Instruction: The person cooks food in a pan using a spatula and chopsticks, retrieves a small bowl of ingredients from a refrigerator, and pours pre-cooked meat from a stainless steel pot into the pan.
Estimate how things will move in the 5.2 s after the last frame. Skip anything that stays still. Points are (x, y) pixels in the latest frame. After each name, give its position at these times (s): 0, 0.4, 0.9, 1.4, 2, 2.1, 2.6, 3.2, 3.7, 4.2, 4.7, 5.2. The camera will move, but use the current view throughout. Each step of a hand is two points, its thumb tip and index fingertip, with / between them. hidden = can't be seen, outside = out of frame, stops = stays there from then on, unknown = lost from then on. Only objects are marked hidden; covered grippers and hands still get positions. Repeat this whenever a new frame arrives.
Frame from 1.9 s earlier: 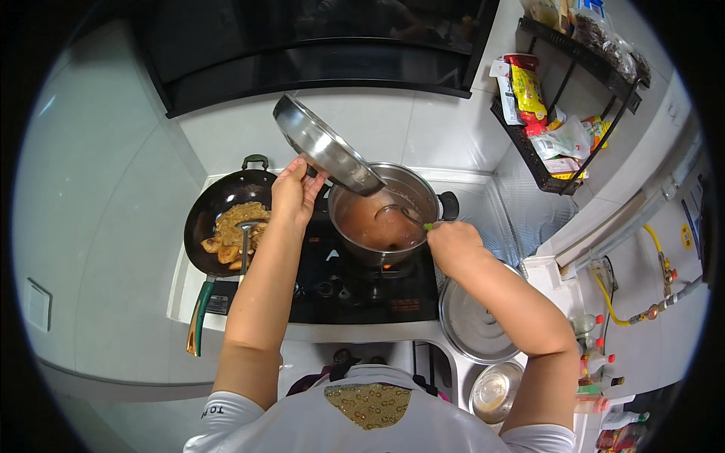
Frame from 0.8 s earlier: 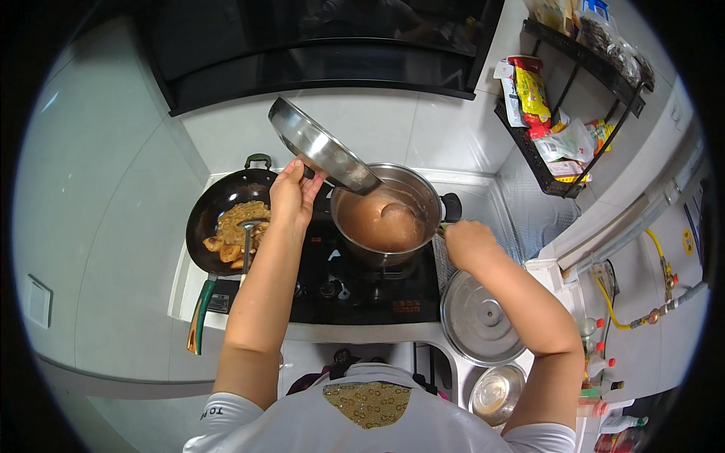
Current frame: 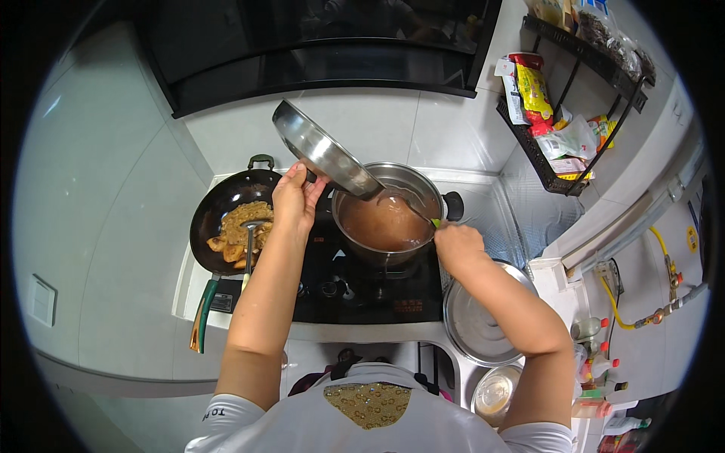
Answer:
domed stainless steel pot lid: (326, 151) (332, 151) (342, 149) (340, 149) (335, 147) (336, 146) (395, 180) (389, 193) stops
ladle with green handle: (425, 217) (427, 242) (416, 226) (425, 235) (434, 230) (437, 229) (427, 245) (431, 247) stops
left hand: (300, 164)/(305, 161) (304, 163)/(306, 160) (314, 159)/(307, 154) (312, 159)/(307, 154) (308, 156)/(303, 152) (308, 156)/(304, 151) (385, 164)/(384, 146) (398, 183)/(396, 172) (398, 183)/(401, 162) (372, 314)/(369, 292) (256, 334)/(250, 318) (224, 320)/(216, 304)
right hand: (445, 242)/(445, 237) (455, 249)/(452, 249) (437, 244)/(438, 240) (427, 235)/(426, 235) (458, 258)/(454, 241) (461, 261)/(457, 240) (456, 284)/(440, 258) (455, 270)/(451, 258) (447, 276)/(457, 241) (373, 336)/(370, 324) (285, 328)/(286, 303) (274, 313)/(266, 284)

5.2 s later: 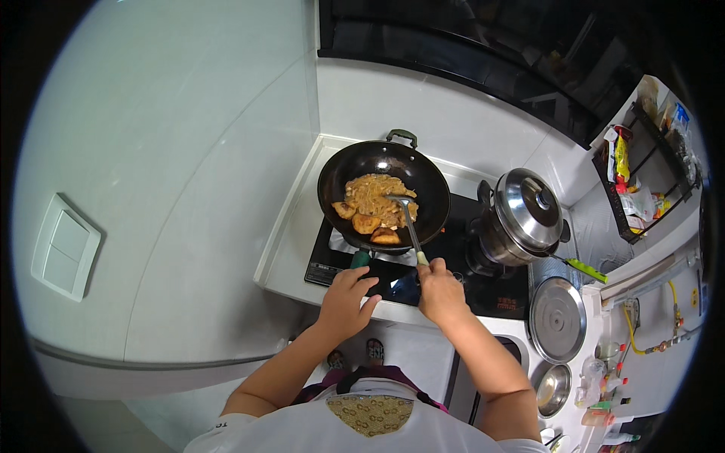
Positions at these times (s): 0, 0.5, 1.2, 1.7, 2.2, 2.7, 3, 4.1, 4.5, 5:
metal spatula with cream handle: (413, 236) (461, 202) (427, 202) (459, 208) (415, 211) (436, 198) (441, 195) (427, 206) (447, 183) (414, 202)
left hand: (378, 299)/(375, 280) (376, 298)/(369, 266) (362, 296)/(364, 266) (362, 292)/(366, 265) (362, 293)/(366, 267) (368, 296)/(368, 267) stops
right hand: (426, 295)/(424, 265) (482, 201)/(481, 204) (457, 229)/(452, 213) (487, 202)/(486, 205) (439, 222)/(435, 219) (467, 223)/(463, 206) (476, 219)/(469, 206) (478, 228)/(465, 213) (474, 207)/(476, 197) (444, 207)/(441, 213)

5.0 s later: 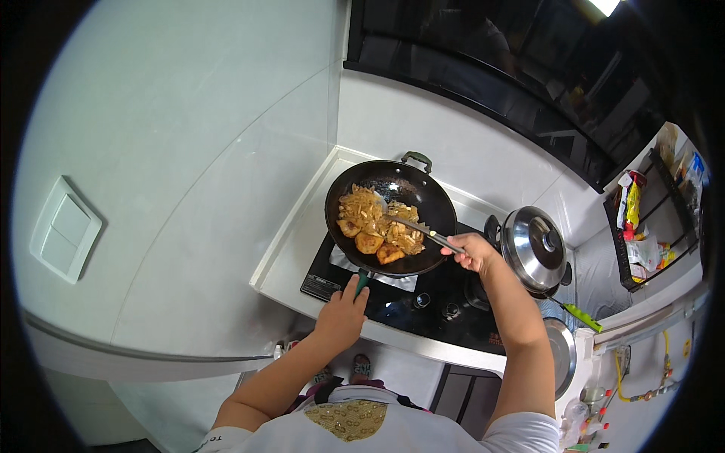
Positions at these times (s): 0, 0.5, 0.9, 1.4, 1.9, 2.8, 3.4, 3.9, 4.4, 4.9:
metal spatula with cream handle: (420, 228) (437, 217) (412, 229) (413, 233) (414, 238) (445, 222) (429, 228) (411, 249) (442, 219) (426, 233)
right hand: (449, 238)/(446, 243) (460, 249)/(462, 237) (440, 264)/(443, 251) (441, 267)/(442, 253) (444, 273)/(446, 259) (470, 232)/(469, 235) (457, 257)/(455, 247) (446, 278)/(447, 265) (461, 250)/(464, 237) (468, 255)/(457, 241)

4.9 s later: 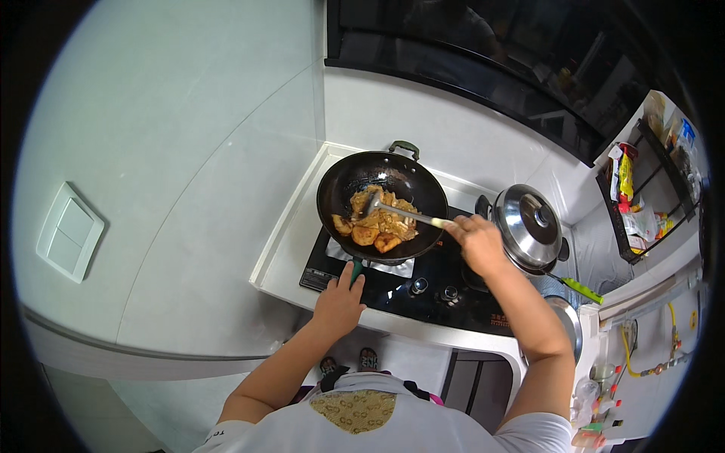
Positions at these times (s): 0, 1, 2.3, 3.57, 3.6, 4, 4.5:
metal spatula with cream handle: (416, 216) (437, 228) (408, 229) (448, 216) (447, 221) (443, 237) (430, 238)
right hand: (459, 235)/(447, 222) (481, 248)/(474, 234) (442, 253)/(443, 244) (476, 266)/(480, 250) (474, 267)/(478, 251) (460, 268)/(464, 254) (444, 284)/(450, 268)

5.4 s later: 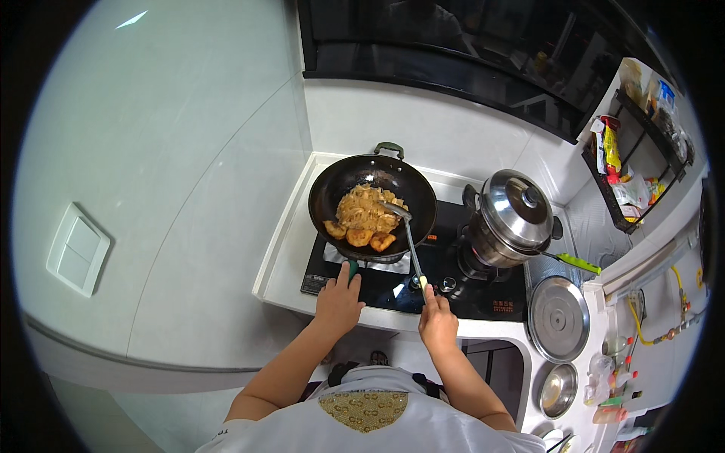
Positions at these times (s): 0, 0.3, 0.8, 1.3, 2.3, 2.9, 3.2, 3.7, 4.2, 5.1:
metal spatula with cream handle: (413, 253) (427, 245) (413, 231) (415, 220) (417, 214) (400, 221) (399, 225) (408, 219) (406, 223) (393, 226)
left hand: (361, 306)/(356, 276) (360, 306)/(355, 277) (362, 304)/(358, 276) (362, 305)/(358, 277) (362, 304)/(357, 276) (361, 303)/(356, 278) (358, 284)/(355, 275) stops
right hand: (427, 310)/(429, 286) (463, 289)/(453, 270) (447, 265)/(436, 246) (453, 251)/(442, 230) (452, 234)/(443, 219) (445, 248)/(425, 228) (438, 251)/(427, 234) (432, 244)/(430, 229) (433, 245)/(434, 235) (422, 252)/(423, 239)

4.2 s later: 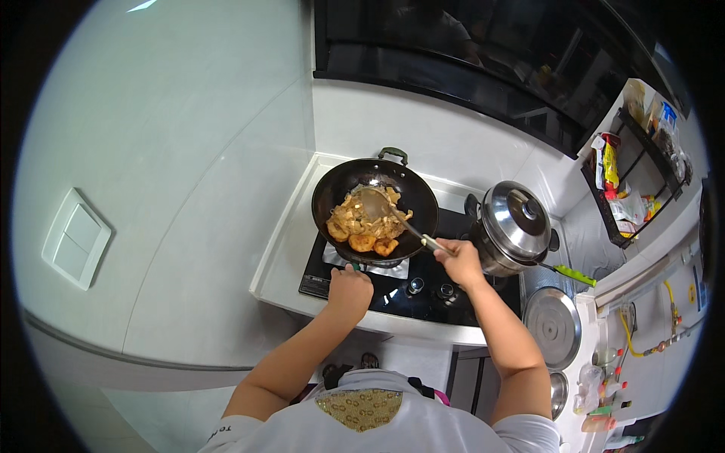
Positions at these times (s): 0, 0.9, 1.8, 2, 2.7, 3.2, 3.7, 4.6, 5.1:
metal spatula with cream handle: (409, 228) (396, 230) (398, 238) (426, 236) (385, 242) (377, 227) (439, 232) (439, 222) (410, 238)
left hand: (355, 284)/(355, 273) (356, 287)/(356, 273) (364, 292)/(355, 274) (363, 290)/(352, 272) (360, 292)/(350, 273) (362, 292)/(352, 276) (363, 293)/(354, 274) (362, 293)/(353, 274) (372, 295)/(357, 281)
right hand: (435, 251)/(436, 241) (424, 257)/(426, 244) (425, 267)/(427, 253) (447, 264)/(449, 250) (410, 278)/(405, 259) (411, 257)/(402, 241) (481, 253)/(462, 238) (462, 248)/(456, 233) (410, 282)/(420, 256)

